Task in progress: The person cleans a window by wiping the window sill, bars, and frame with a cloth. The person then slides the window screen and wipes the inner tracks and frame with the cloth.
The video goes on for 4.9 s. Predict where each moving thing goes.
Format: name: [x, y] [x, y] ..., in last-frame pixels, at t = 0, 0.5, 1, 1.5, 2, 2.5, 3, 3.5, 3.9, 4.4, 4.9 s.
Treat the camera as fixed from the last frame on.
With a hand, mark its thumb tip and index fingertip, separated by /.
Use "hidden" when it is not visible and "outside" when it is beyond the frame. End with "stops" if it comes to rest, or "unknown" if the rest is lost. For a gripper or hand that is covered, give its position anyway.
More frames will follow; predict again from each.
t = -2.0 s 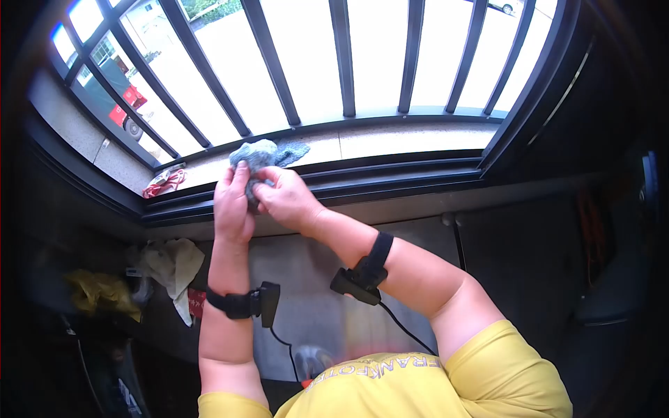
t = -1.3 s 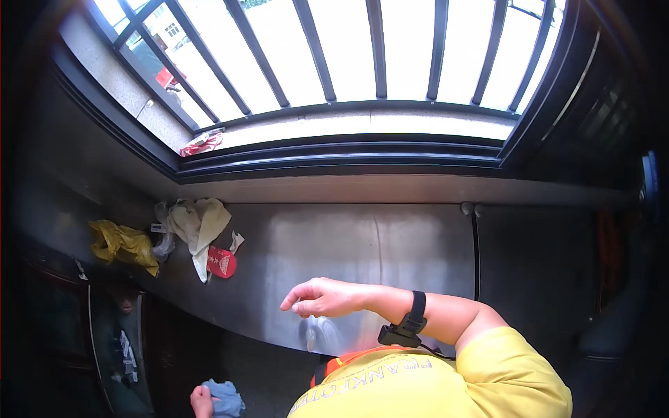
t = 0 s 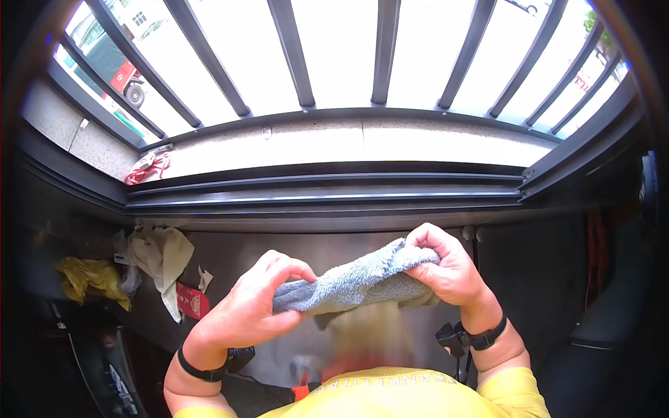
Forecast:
blue-gray cleaning cloth: [355, 282] [302, 187] [274, 191] [257, 180] [260, 408] [252, 299] [372, 309] [348, 224] [336, 185] [346, 187] [292, 179]
left hand: [305, 312]/[310, 273] [253, 184]/[245, 178] [272, 208]/[272, 189] [257, 193]/[268, 187] [227, 410]/[222, 408] outside/[266, 387] [285, 411]/[293, 401] [248, 220]/[270, 214] [290, 182]/[284, 179] [299, 189]/[291, 177] [285, 192]/[282, 188]
right hand: [407, 265]/[404, 248] [340, 201]/[352, 192] [285, 231]/[309, 201] [272, 213]/[279, 205] [282, 399]/[267, 387] [275, 333]/[251, 307] [411, 350]/[403, 333] [431, 257]/[441, 252] [395, 180]/[387, 171] [390, 186]/[416, 184] [300, 198]/[323, 184]

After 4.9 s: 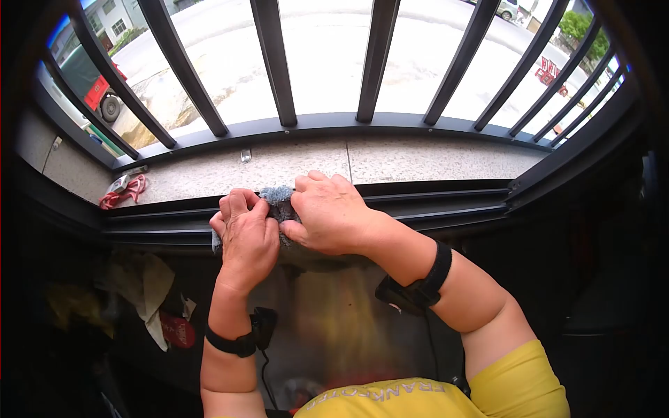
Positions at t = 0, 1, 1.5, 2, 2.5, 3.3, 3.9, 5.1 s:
blue-gray cleaning cloth: [277, 207] [279, 204] [237, 222] [240, 201] [240, 200] outside [105, 296] [191, 206]
left hand: [270, 221]/[267, 217] [273, 221]/[266, 219] [188, 210]/[180, 215] [236, 203]/[241, 211] [239, 197]/[242, 207] outside [71, 304]/[80, 297] [194, 221]/[190, 209]
right hand: [287, 227]/[310, 211] [293, 232]/[307, 213] [269, 237]/[292, 213] [236, 242]/[259, 241] [232, 232]/[239, 226] [285, 417]/[268, 404] [386, 299]/[382, 295] [399, 297]/[396, 295]

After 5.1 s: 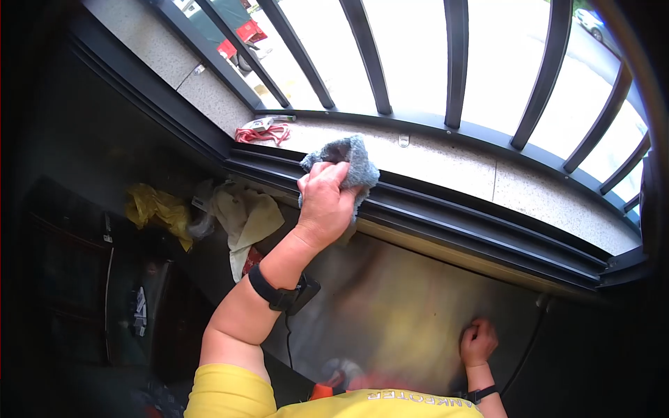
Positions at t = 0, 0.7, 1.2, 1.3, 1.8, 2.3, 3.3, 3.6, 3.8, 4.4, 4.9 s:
blue-gray cleaning cloth: [343, 167] [242, 141] [304, 166] [341, 176] [518, 229] [575, 250] [518, 231] [440, 201] [379, 183] [284, 162] [276, 162]
left hand: [341, 182]/[340, 169] [252, 167]/[242, 169] [333, 206]/[325, 198] [373, 220]/[366, 209] [541, 273]/[532, 256] [573, 315]/[589, 284] [480, 291]/[505, 256] [395, 236]/[404, 226] [340, 214]/[342, 208] [235, 142]/[259, 131] [277, 170]/[272, 158]

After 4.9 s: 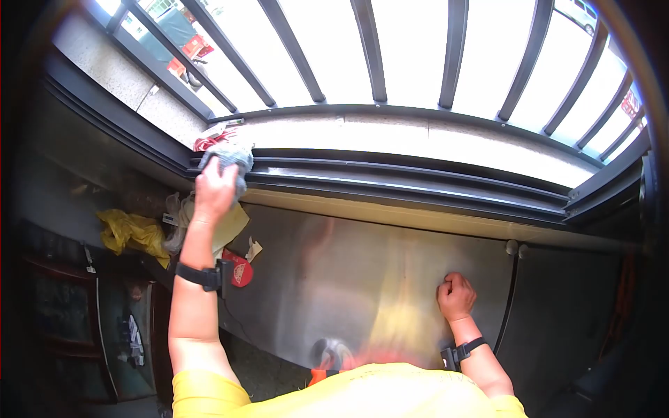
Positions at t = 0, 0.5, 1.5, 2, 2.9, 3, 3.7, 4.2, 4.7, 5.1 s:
blue-gray cleaning cloth: [229, 159] [282, 171] [333, 167] [444, 159] [527, 171] [523, 172] [529, 171] [524, 174] stops
left hand: [231, 165]/[225, 156] [288, 152]/[296, 148] [336, 158]/[348, 144] [468, 182]/[478, 166] [565, 206]/[561, 196] [564, 206]/[559, 195] [557, 202]/[557, 199] [562, 204]/[560, 193] stops

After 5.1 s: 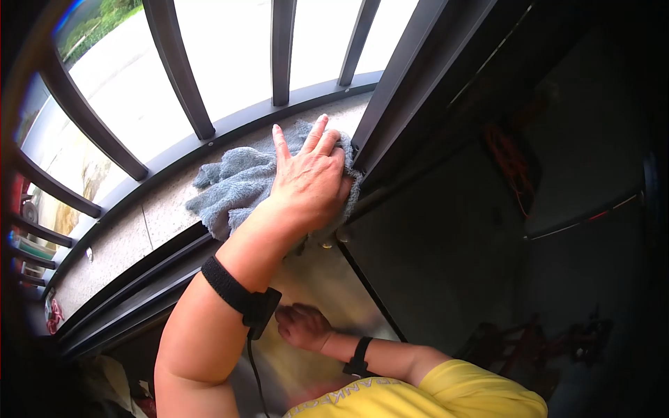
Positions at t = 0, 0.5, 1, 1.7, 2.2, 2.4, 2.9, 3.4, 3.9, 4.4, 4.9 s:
blue-gray cleaning cloth: [261, 186] [259, 191] [250, 190] [147, 243] [92, 293] [73, 284] [189, 185] [70, 303] [60, 330] [76, 228] [54, 253]
left hand: [345, 176]/[332, 163] [272, 213]/[260, 198] [329, 183]/[329, 160] [156, 278]/[147, 275] [82, 300]/[81, 303] [37, 261]/[52, 258] [239, 218]/[220, 199] [77, 316]/[67, 307] [121, 411]/[101, 395] [153, 408]/[145, 404] [153, 408]/[145, 404]
right hand: [284, 324]/[283, 316] [285, 322]/[284, 319] [284, 322]/[282, 317] [285, 323]/[284, 322] [285, 322]/[284, 322] [285, 322]/[284, 322] [286, 323]/[285, 322] [268, 335]/[265, 327] [52, 327]/[47, 307] [82, 250]/[86, 235] [62, 272]/[63, 259]

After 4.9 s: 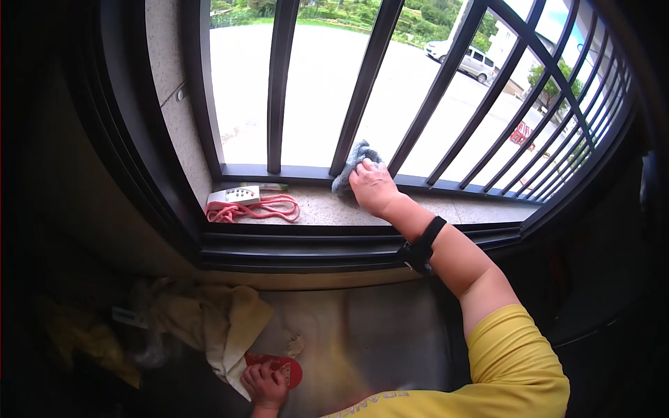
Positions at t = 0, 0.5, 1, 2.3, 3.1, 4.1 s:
blue-gray cleaning cloth: [356, 167] [396, 55] [338, 143] [265, 156] [267, 171] [244, 413]
left hand: [275, 373]/[268, 365] [277, 371]/[269, 362] [277, 372]/[270, 364] [277, 372]/[269, 365] [359, 300]/[351, 285] [387, 369]/[406, 359]
right hand: [356, 187]/[357, 179] outside [332, 115]/[362, 113] [259, 144]/[298, 128] [272, 170]/[301, 150] outside

